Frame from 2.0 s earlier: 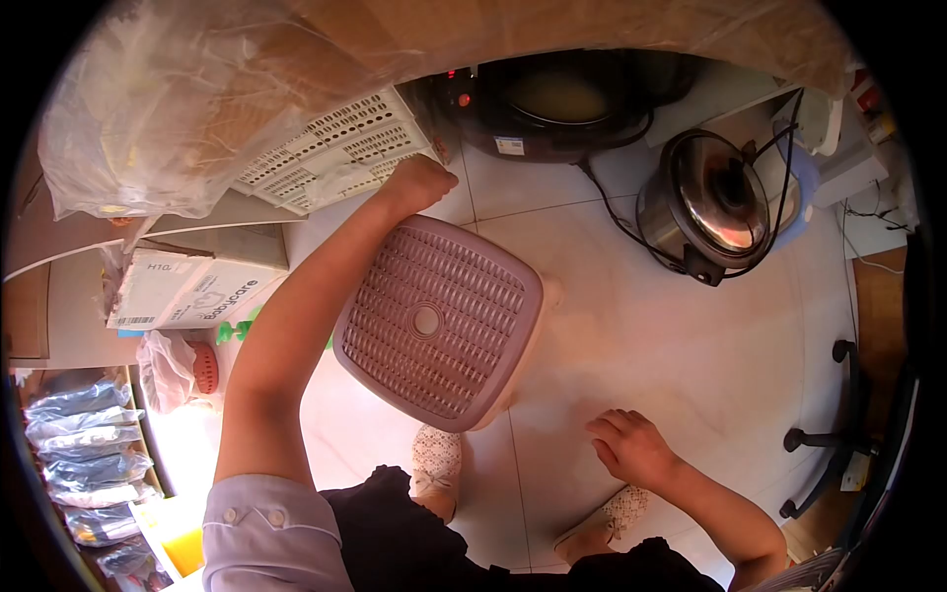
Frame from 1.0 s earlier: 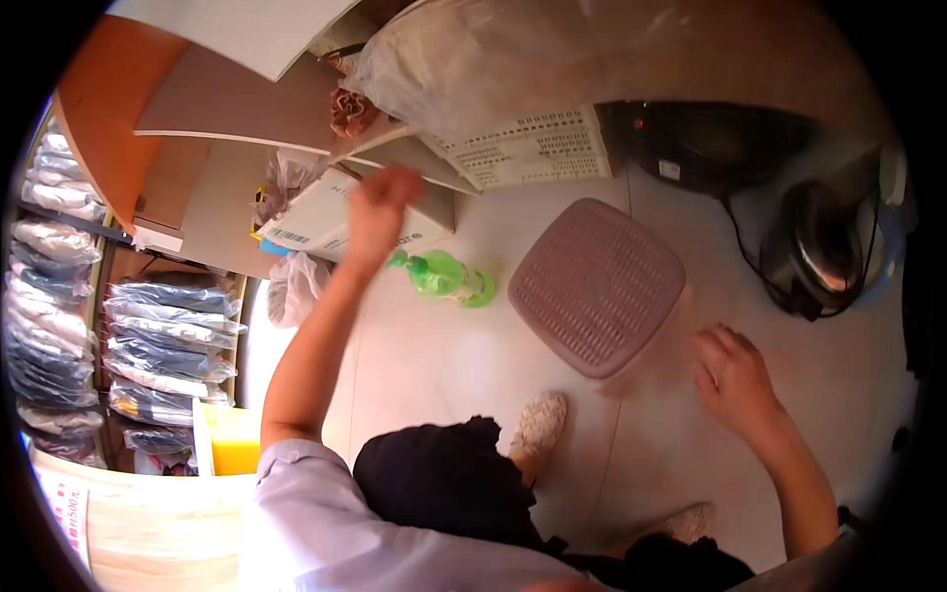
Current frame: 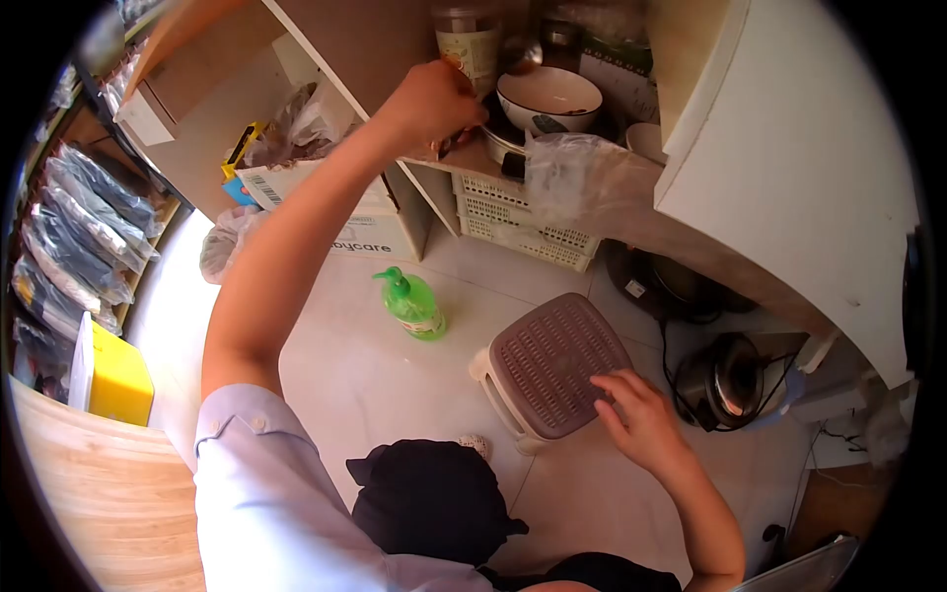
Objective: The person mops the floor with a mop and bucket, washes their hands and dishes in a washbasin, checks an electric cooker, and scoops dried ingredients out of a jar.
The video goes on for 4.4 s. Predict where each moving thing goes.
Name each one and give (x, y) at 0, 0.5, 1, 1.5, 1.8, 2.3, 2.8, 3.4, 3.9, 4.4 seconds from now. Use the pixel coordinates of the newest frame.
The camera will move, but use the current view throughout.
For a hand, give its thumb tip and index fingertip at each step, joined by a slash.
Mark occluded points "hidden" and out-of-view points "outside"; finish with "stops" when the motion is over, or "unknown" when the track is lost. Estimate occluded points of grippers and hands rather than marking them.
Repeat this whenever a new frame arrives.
white ceramic bowl with leaf pattern: (549, 99) (548, 100) (547, 105) (472, 116) (352, 149) (43, 403) hidden (61, 143) (142, 58) outside
steel ladle and gold spoon: hidden (533, 98) (545, 105) (451, 110) (304, 145) hidden hidden (54, 142) (141, 57) outside
left hand: (480, 116)/(466, 117) (505, 99)/(490, 111) (529, 100)/(534, 100) (452, 84)/(455, 93) (364, 168)/(369, 175) unknown
right hand: (603, 403)/(601, 382) (604, 404)/(602, 381) (615, 413)/(613, 380) (582, 507)/(586, 489) (597, 475)/(599, 474) unknown

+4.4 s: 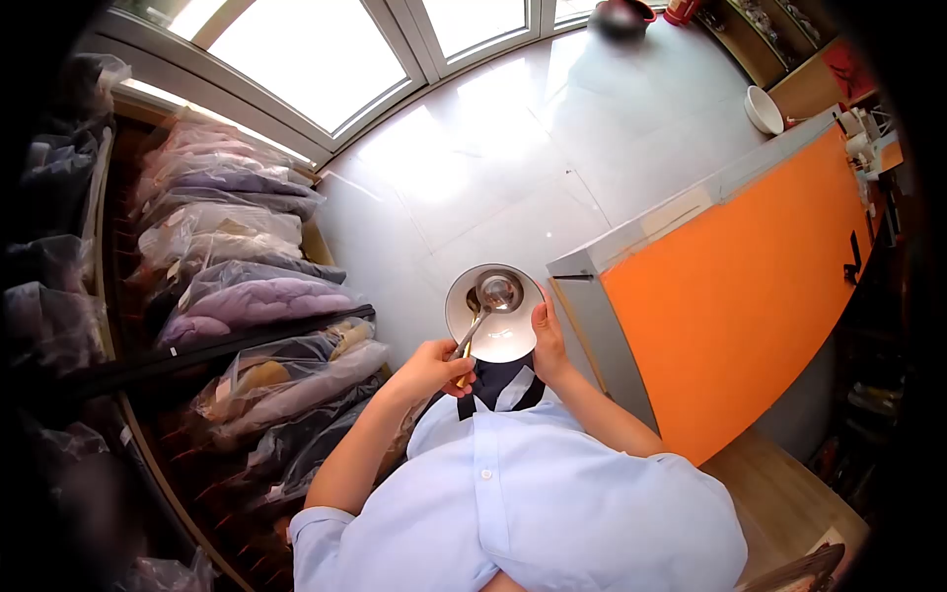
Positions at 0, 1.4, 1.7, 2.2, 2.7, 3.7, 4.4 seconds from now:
white ceramic bowl with leaf pattern: (496, 312) outside (751, 9) (772, 57) (767, 89) (775, 105) (774, 103)
steel ladle and gold spoon: (487, 308) outside (749, 6) (770, 54) (765, 86) (773, 101) (772, 100)
white tap with red handle on a gray pipe: hidden (789, 124) (789, 124) (789, 124) (786, 123) (780, 106) (781, 107)
left hand: (471, 363)/(472, 362) outside (744, 4)/(743, 5) (769, 51)/(767, 52) (765, 84)/(762, 84) (773, 100)/(770, 100) (772, 98)/(769, 99)
right hand: (545, 304)/(528, 284) (737, 10)/(734, 19) (771, 34)/(768, 39) (786, 93)/(785, 97) (785, 121)/(789, 124) (779, 107)/(784, 107) (781, 110)/(785, 108)

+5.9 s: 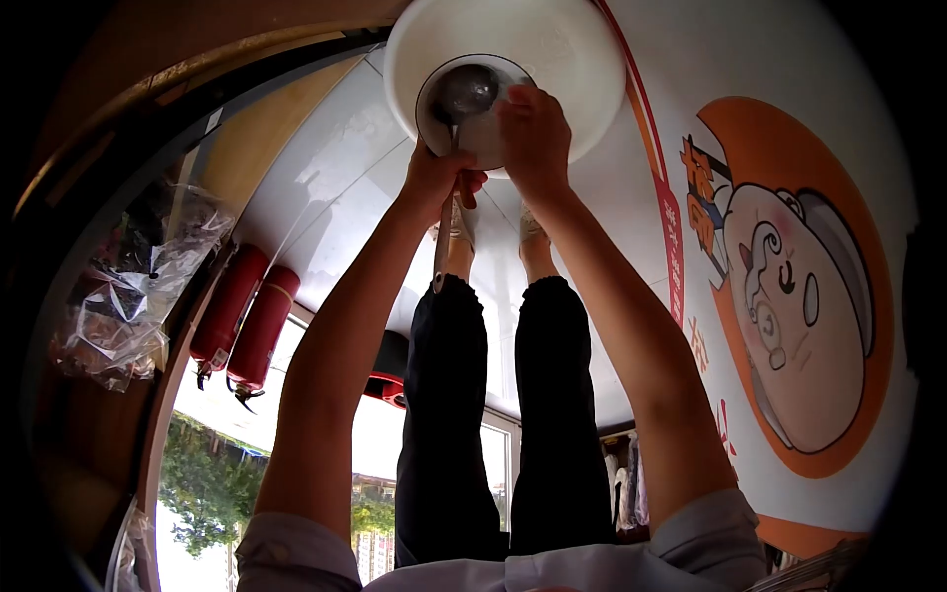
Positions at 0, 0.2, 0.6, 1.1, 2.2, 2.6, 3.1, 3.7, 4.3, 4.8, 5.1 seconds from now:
white ceramic bowl with leaf pattern: (473, 111) (488, 113) (504, 115) (523, 114) (496, 106) (476, 106) (485, 104) (516, 92) (505, 105) (461, 78) (461, 73)
steel ladle and gold spoon: (459, 118) (457, 126) (468, 127) (493, 110) (493, 100) (562, 88) (561, 93) (590, 90) (580, 63) (535, 76) (537, 72)
left hand: (473, 153)/(470, 149) (488, 155)/(473, 136) (496, 159)/(485, 142) (506, 153)/(489, 124) (486, 124)/(476, 113) (465, 134)/(450, 115) (471, 82)/(437, 71) (503, 63)/(482, 45) (475, 139)/(463, 92) (448, 130)/(404, 81) (453, 125)/(401, 75)
right hand: (499, 102)/(516, 92) (472, 84)/(488, 91) (491, 91)/(500, 89) (471, 121)/(483, 120) (487, 102)/(505, 92) (519, 101)/(535, 99) (530, 121)/(528, 117) (554, 118)/(549, 117) (525, 72)/(525, 71) (468, 97)/(479, 92) (475, 86)/(479, 85)

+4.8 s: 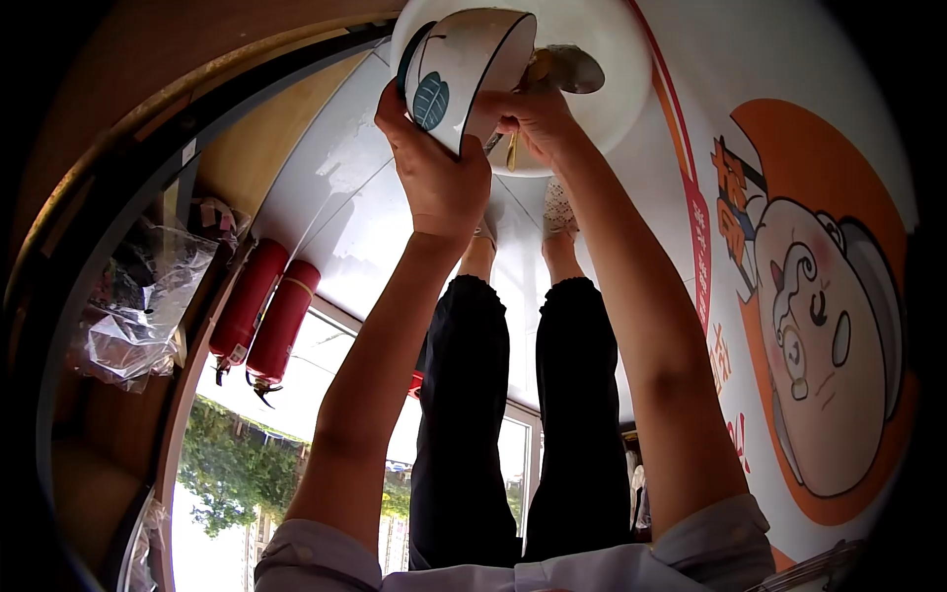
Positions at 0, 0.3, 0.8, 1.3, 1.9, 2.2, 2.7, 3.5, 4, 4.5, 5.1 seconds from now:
white ceramic bowl with leaf pattern: (465, 77) (464, 72) (464, 78) (465, 76) (462, 82) (474, 94) (456, 83) (453, 70) (508, 61) (496, 40) (440, 79)
steel ladle and gold spoon: (550, 71) (553, 66) (552, 65) (562, 62) (561, 61) (570, 59) (558, 60) (570, 106) (577, 163) (617, 153) (663, 67)
white tap with red handle on a gray pipe: hidden hidden hidden hidden hidden hidden hidden (537, 44) (562, 93) (585, 92) (582, 58)
left hand: (452, 135)/(400, 83) (458, 130)/(396, 77) (458, 137)/(398, 83) (457, 135)/(394, 77) (456, 136)/(395, 80) (469, 128)/(387, 82) (449, 114)/(363, 84) (421, 71)/(417, 78) (461, 43)/(468, 50) (447, 35)/(459, 37) (402, 80)/(401, 80)
right hand: (476, 96)/(489, 90) (484, 83)/(489, 82) (484, 83)/(493, 81) (486, 71)/(497, 64) (492, 70)/(502, 54) (498, 76)/(495, 83) (515, 70)/(507, 90) (562, 80)/(583, 61) (585, 136)/(592, 118) (614, 144)/(612, 110) (608, 69)/(619, 65)

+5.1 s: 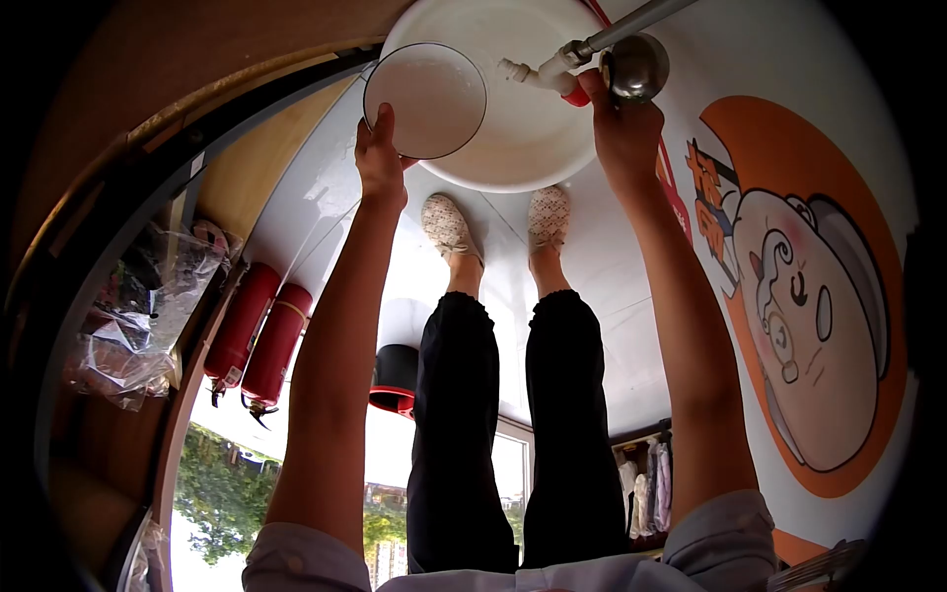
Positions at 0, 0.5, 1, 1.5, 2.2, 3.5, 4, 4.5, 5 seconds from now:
white ceramic bowl with leaf pattern: (425, 101) (439, 117) (468, 94) (424, 152) hidden hidden (657, 509) (685, 513) (737, 493)
steel ladle and gold spoon: (632, 77) (522, 80) (520, 163) (529, 115) (630, 527) (515, 520) (545, 529) (632, 509) (714, 492)
left hand: (390, 102)/(388, 102) (442, 134)/(369, 110) (504, 132)/(404, 69) (463, 204)/(344, 158) unknown
right hand: (580, 83)/(591, 78) (493, 88)/(496, 108) (470, 97)/(479, 108) (495, 124)/(494, 131) (614, 537)/(610, 509) (512, 524)/(507, 520) (545, 531)/(541, 530) (628, 513)/(626, 512) (709, 497)/(708, 496)

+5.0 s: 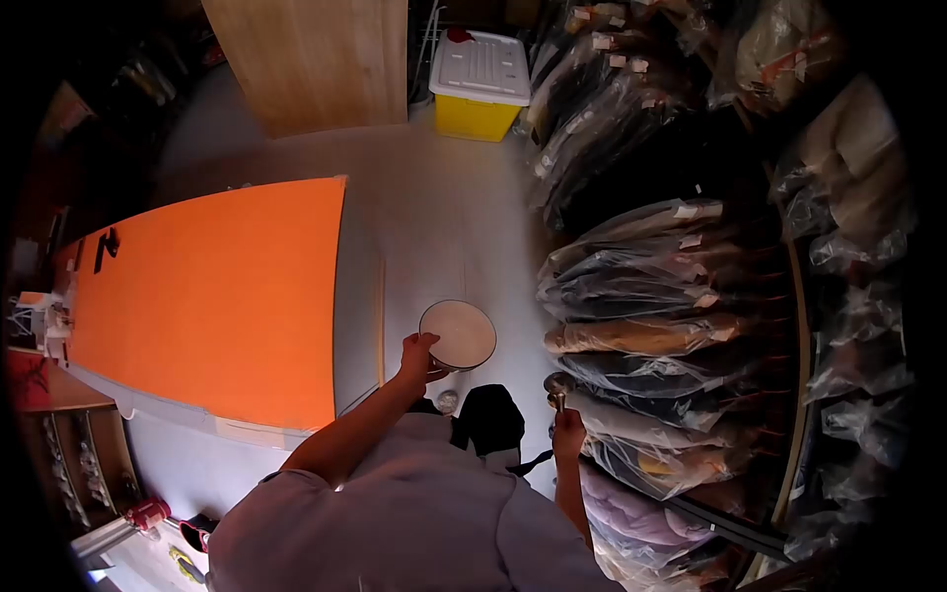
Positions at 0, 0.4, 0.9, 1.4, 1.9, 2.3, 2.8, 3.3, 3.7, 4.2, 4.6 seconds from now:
white ceramic bowl with leaf pattern: (457, 334) (430, 191) (328, 132) (249, 158) (207, 196) (193, 232) (211, 264) (190, 250) (150, 291) (157, 304) (157, 304)
steel ladle and gold spoon: (558, 392) (543, 202) (387, 105) (266, 130) (179, 150) (152, 206) (157, 268) (159, 267) (163, 258) (162, 247) (144, 262)
left hand: (437, 338)/(423, 336) (420, 183)/(410, 200) (327, 124)/(306, 137) (252, 148)/(235, 160) (197, 191)/(211, 198) (183, 230)/(195, 236) (204, 261)/(213, 270) (186, 243)/(192, 250) (152, 284)/(157, 292) (152, 283)/(155, 289) (158, 251)/(160, 256)
right hand: (560, 414)/(561, 415) (550, 216)/(552, 218) (399, 103)/(402, 103) (275, 122)/(276, 123) (183, 141)/(185, 141) (156, 196)/(155, 198) (159, 260)/(156, 265) (160, 259)/(159, 258) (163, 249)/(162, 250) (163, 235)/(163, 238) (151, 259)/(150, 262)

